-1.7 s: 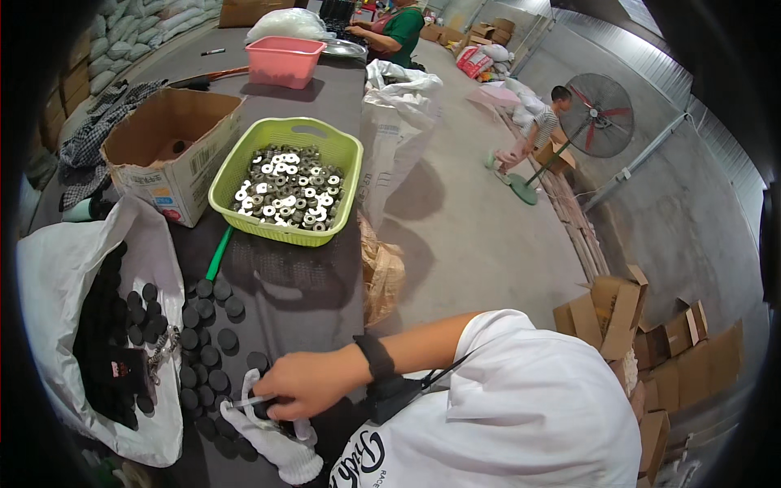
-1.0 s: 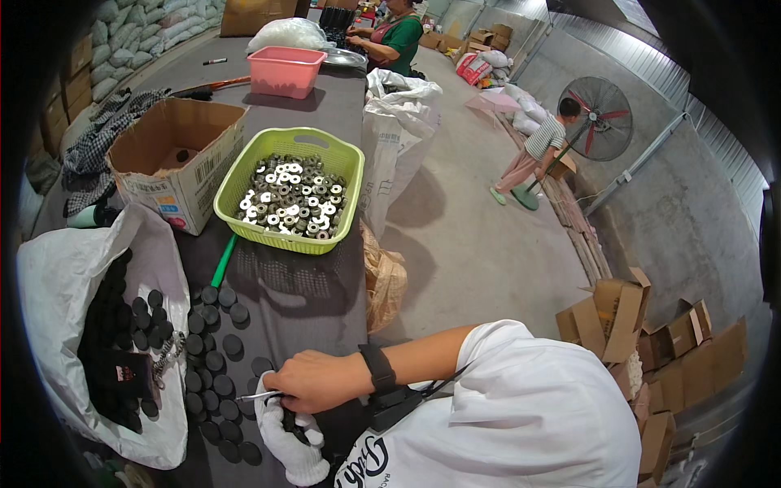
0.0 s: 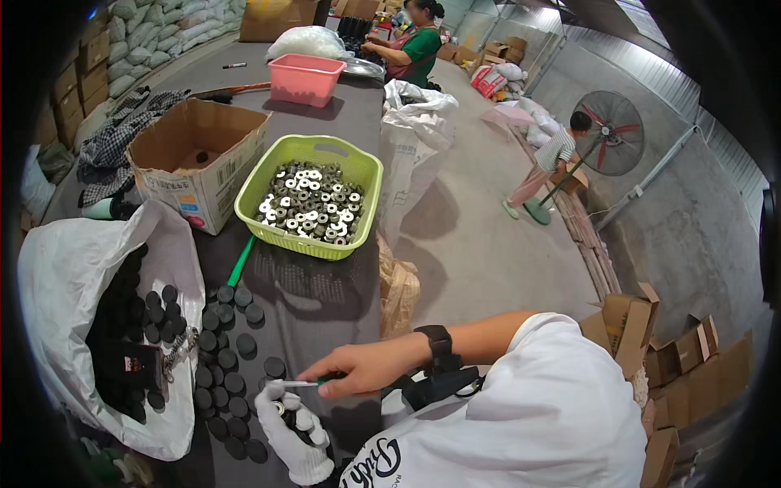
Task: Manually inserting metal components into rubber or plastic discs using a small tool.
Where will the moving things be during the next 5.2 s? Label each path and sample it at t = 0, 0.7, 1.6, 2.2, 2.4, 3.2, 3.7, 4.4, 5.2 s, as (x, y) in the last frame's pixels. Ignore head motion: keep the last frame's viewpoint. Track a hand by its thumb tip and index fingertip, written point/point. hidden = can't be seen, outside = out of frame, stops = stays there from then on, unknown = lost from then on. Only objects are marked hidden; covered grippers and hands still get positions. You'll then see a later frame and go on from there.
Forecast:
green-handled screwdriver: (317, 382) (324, 399) (316, 380) (310, 335) (308, 397) (332, 314) (329, 354) (330, 355) (292, 349)
black rubber disc: (290, 417) (304, 419) (357, 410) (316, 417) (310, 404) (282, 423) hidden hidden hidden
left hand: (259, 397)/(277, 388) (276, 396)/(291, 393) (376, 397)/(370, 404) (283, 392)/(306, 393) (277, 397)/(314, 397) (239, 416)/(271, 408) unknown
right hand: (328, 397)/(311, 395) (345, 401)/(324, 394) (318, 404)/(317, 391) (303, 348)/(319, 334) (319, 426)/(294, 399) (310, 314)/(302, 317) (310, 355)/(309, 360) (308, 358)/(309, 362) (296, 369)/(283, 347)

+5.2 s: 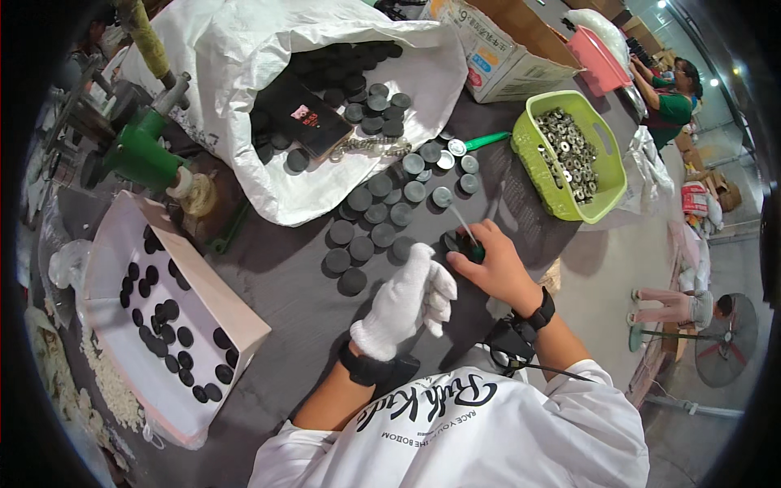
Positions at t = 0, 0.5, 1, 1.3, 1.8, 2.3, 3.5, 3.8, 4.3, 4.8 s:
green-handled screwdriver: (470, 238) (479, 285) (485, 297) (454, 295) (497, 294) (455, 293) (466, 261) (450, 262) (452, 298) (491, 288)
black rubber disc: (419, 257) (413, 264) (426, 277) hidden hidden hidden (448, 265) (423, 287) (430, 292) (437, 298)
left hand: (418, 244)/(445, 293) (389, 237)/(436, 251) (404, 241)/(437, 264) (421, 255)/(432, 273) (449, 283)/(451, 299) (421, 262)/(435, 282) (422, 259)/(451, 257) (417, 254)/(439, 263) (414, 256)/(431, 271) (463, 293)/(456, 308)
right hand: (456, 254)/(464, 229) (488, 300)/(468, 271) (497, 323)/(472, 294) (478, 329)/(466, 291) (507, 308)/(485, 296) (479, 323)/(475, 305) (454, 275)/(455, 272) (451, 290)/(445, 254) (475, 322)/(455, 293) (482, 299)/(492, 287)

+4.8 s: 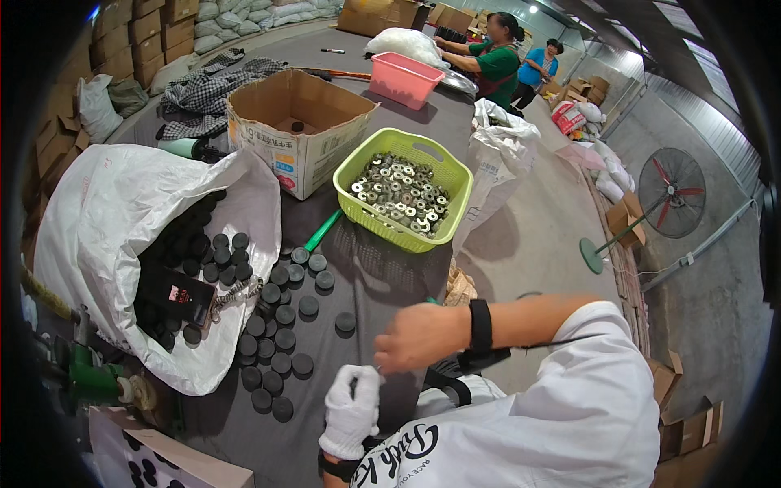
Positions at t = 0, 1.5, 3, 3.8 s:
green-handled screwdriver: (393, 351) (352, 357) (310, 339) (338, 360)
black rubber disc: (354, 386) hidden (332, 385) (322, 385)
left hand: (370, 370)/(375, 384) (326, 366)/(347, 355) (306, 365)/(339, 359) (294, 367)/(321, 356)
right hand: (392, 364)/(394, 350) (354, 372)/(349, 366) (318, 365)/(308, 339) (354, 375)/(334, 359)

